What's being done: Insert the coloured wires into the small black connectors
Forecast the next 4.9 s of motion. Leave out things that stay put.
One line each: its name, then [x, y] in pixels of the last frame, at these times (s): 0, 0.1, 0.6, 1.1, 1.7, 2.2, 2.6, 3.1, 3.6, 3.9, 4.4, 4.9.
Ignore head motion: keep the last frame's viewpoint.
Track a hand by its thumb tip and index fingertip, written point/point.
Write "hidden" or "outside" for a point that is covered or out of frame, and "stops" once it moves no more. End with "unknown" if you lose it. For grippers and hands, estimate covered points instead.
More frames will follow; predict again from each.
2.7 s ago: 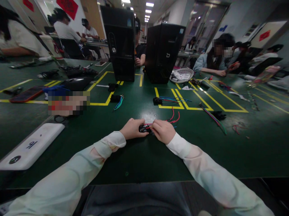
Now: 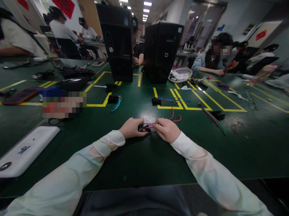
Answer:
small black connector with wires: [144, 128] [143, 128] [142, 126] [142, 126] [143, 128] [144, 129] [145, 129] [146, 129] [147, 129] [147, 134] [147, 133] [148, 131]
red wire: [170, 123] [170, 123] [160, 131] [157, 144] stops
red wire: [163, 122] [162, 122] [161, 120] [161, 121] [164, 126] [164, 126] [164, 126] [164, 126] [166, 126] [166, 130] [165, 128] [165, 125]
left hand: [147, 133]/[143, 128] [147, 133]/[143, 128] [146, 131]/[142, 126] [146, 132]/[143, 126] [147, 135]/[143, 128] [147, 134]/[143, 128] [149, 136]/[145, 129] [149, 136]/[145, 129] [151, 136]/[146, 127] [149, 140]/[146, 131] [149, 139]/[146, 131] [150, 136]/[147, 129]
right hand: [155, 128]/[154, 129] [155, 128]/[154, 129] [154, 134]/[151, 133] [156, 128]/[153, 127] [156, 126]/[154, 126] [155, 126]/[154, 128] [153, 125]/[152, 127] [153, 126]/[153, 128] [156, 126]/[154, 128] [156, 130]/[155, 132] [157, 129]/[157, 131] [158, 125]/[157, 128]

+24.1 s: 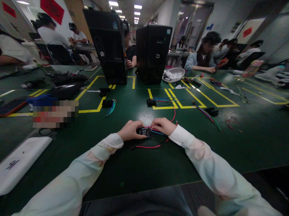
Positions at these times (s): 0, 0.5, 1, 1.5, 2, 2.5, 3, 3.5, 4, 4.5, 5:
right hand: [152, 127]/[153, 129] [152, 124]/[152, 126] [152, 123]/[151, 125] [153, 127]/[152, 128] [152, 125]/[151, 125] [153, 122]/[150, 123] [154, 128]/[151, 130] [152, 123]/[152, 124] [152, 123]/[152, 125] [153, 125]/[152, 128] [152, 126]/[151, 127]

